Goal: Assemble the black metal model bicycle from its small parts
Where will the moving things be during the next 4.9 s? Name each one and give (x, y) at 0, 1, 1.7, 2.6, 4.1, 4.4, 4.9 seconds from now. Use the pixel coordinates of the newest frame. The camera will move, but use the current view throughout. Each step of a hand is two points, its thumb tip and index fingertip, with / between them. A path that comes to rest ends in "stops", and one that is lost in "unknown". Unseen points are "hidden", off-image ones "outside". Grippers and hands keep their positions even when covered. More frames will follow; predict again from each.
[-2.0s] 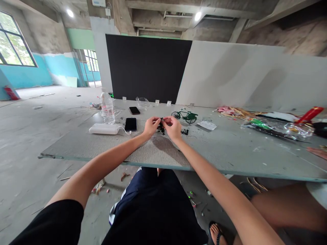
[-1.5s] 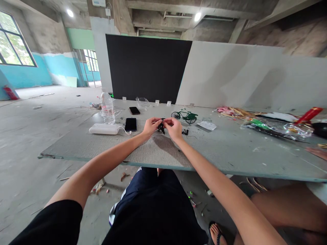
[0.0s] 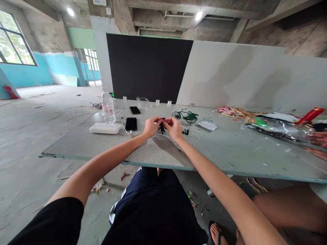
left hand: (162, 120)/(163, 121) (162, 120)/(162, 120) (163, 120)/(162, 120) (159, 120)/(159, 119) (153, 126)/(152, 126) stops
right hand: (162, 120)/(164, 121) (163, 121)/(164, 122) (162, 121)/(167, 121) (170, 120)/(168, 120) (168, 120)/(169, 121) (170, 118)/(170, 119) (172, 119)/(171, 121)

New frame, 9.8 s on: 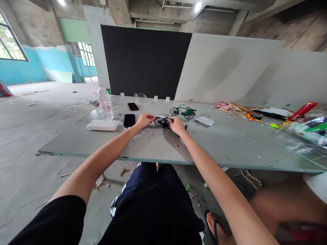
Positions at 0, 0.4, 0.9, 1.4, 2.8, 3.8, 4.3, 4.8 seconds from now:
black metal model bicycle frame: (163, 122) (163, 122) (163, 122) (162, 122) (162, 122) (163, 121) (160, 120) (157, 119)
right hand: (170, 120)/(168, 120) (170, 120)/(169, 120) (169, 120)/(168, 121) (168, 121)/(167, 121) (168, 120)/(167, 119) (176, 116)/(173, 114) (176, 117)/(174, 116) (166, 126)/(166, 125)

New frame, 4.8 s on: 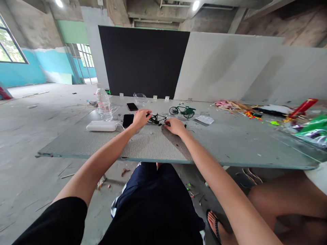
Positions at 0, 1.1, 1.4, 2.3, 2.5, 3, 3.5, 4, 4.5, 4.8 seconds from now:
thin black bicycle part: hidden hidden hidden hidden hidden (172, 125) (176, 122) (168, 114) (165, 118) (166, 117)
left hand: (151, 115)/(152, 113) (155, 112)/(155, 113) (161, 117)/(161, 114) (162, 119)/(162, 119) (162, 119)/(162, 119) (161, 118)/(160, 117) (161, 118)/(159, 117) (162, 121)/(161, 120) stops
right hand: (166, 125)/(165, 124) (182, 123)/(181, 125) (171, 121)/(172, 118) (184, 123)/(185, 124) (182, 128)/(184, 127) (171, 127)/(172, 125) (178, 122)/(177, 123) (173, 115)/(173, 116) (162, 122)/(162, 118) (162, 122)/(165, 118)

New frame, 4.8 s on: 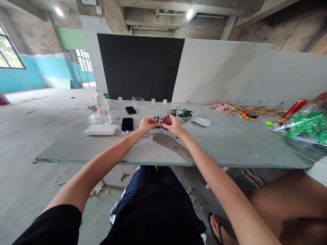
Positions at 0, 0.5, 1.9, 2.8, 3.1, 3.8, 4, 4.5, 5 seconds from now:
left hand: (161, 124)/(158, 123) (163, 125)/(158, 125) (161, 128)/(159, 124) (158, 120)/(161, 120) (156, 120)/(161, 119) (156, 118)/(158, 118) (157, 119)/(159, 119) (160, 119)/(160, 121) (160, 119)/(160, 121)
right hand: (160, 124)/(163, 121) (161, 121)/(163, 121) (161, 121)/(164, 118) (164, 117)/(166, 115) (164, 116)/(164, 116) (167, 114)/(166, 115) (168, 113)/(166, 114) (171, 112)/(171, 113) (171, 111)/(171, 115)

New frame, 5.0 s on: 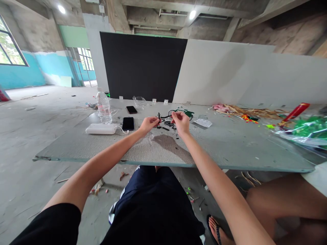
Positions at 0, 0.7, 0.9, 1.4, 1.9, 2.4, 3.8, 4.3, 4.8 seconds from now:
left hand: (161, 119)/(161, 122) (165, 124)/(163, 126) (166, 126)/(164, 127) (160, 125)/(163, 125) (156, 120)/(160, 120) (155, 118)/(160, 118) (163, 124)/(161, 121) stops
right hand: (172, 112)/(172, 115) (164, 118)/(165, 120) (164, 118)/(165, 120) (164, 118)/(164, 119) (163, 120)/(162, 119) (161, 122)/(160, 121) (163, 120)/(162, 120) stops

